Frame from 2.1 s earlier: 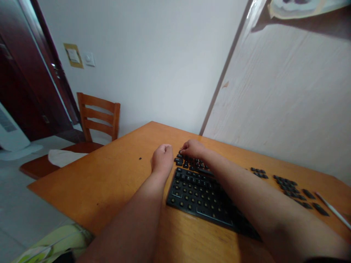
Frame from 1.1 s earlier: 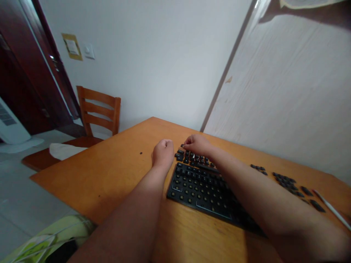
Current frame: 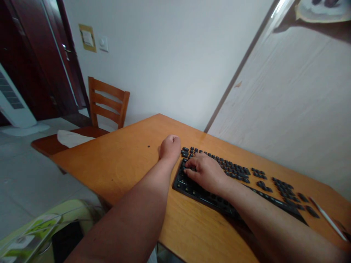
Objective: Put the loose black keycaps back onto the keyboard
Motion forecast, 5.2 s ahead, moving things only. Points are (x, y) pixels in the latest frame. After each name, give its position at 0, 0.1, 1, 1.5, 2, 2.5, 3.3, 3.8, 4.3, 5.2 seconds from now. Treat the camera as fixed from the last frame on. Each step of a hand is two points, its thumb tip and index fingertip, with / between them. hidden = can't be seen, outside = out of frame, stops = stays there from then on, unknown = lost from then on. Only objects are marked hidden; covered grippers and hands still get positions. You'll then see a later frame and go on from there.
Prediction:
right hand: (187, 170)/(187, 170) (186, 170)/(186, 170) (185, 171)/(188, 173) (188, 173)/(186, 177) (188, 177)/(185, 170) (186, 179)/(184, 173) (197, 179)/(189, 172) (193, 179)/(185, 170) stops

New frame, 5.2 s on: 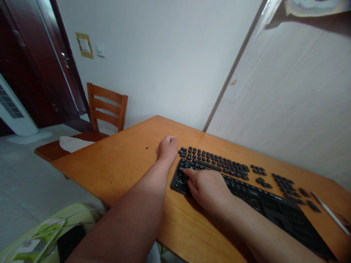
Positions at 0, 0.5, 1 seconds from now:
right hand: (191, 179)/(184, 171) (202, 167)/(193, 160) (245, 147)/(231, 137)

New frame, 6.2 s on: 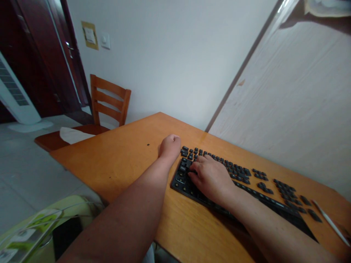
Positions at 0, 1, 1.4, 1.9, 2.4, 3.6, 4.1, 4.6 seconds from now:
right hand: (191, 173)/(193, 174) (190, 172)/(194, 177) (190, 172)/(193, 175) (195, 179)/(192, 179) (193, 180)/(191, 181) (203, 180)/(195, 175) (201, 182)/(191, 174) (200, 183)/(191, 174)

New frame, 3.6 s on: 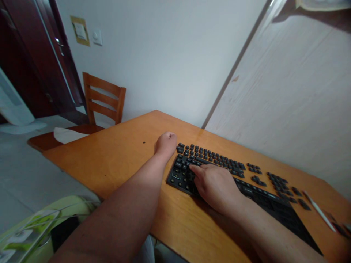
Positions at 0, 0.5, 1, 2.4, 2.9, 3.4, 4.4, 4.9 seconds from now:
black keycap: (192, 147) (192, 147) (192, 147) (192, 147) (193, 144) (192, 143) (193, 144) (194, 162)
right hand: (198, 175)/(191, 170) (196, 177)/(186, 170) (195, 178)/(186, 170) (206, 148)/(204, 149) (194, 145)/(193, 144) (193, 145)/(192, 145) (194, 145)/(194, 146) (196, 163)/(195, 163)

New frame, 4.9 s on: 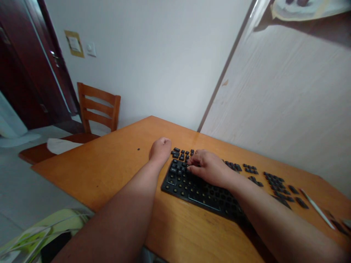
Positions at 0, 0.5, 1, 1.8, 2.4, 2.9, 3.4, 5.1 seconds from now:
black keycap: (189, 167) (186, 174) stops
right hand: (191, 168)/(190, 168) (188, 176)/(188, 175) (187, 177)/(188, 179) (186, 175)/(190, 179) (190, 182)/(187, 178) (193, 181)/(190, 179) (194, 183)/(187, 180) (194, 151)/(193, 149)

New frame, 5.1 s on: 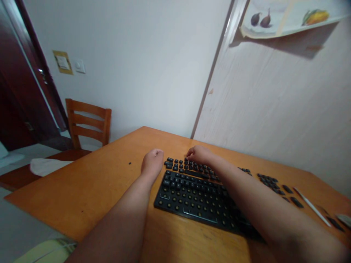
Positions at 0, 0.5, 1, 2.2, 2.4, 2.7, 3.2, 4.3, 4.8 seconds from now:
black keycap: (186, 158) (186, 158) (187, 157) (186, 187) stops
right hand: (188, 159)/(187, 158) (187, 160)/(186, 159) (187, 161)/(188, 161) (188, 190)/(187, 188) (187, 190)/(187, 190) (186, 189)/(189, 190) (189, 190)/(190, 195) (190, 196)/(186, 190) (191, 194)/(187, 192)

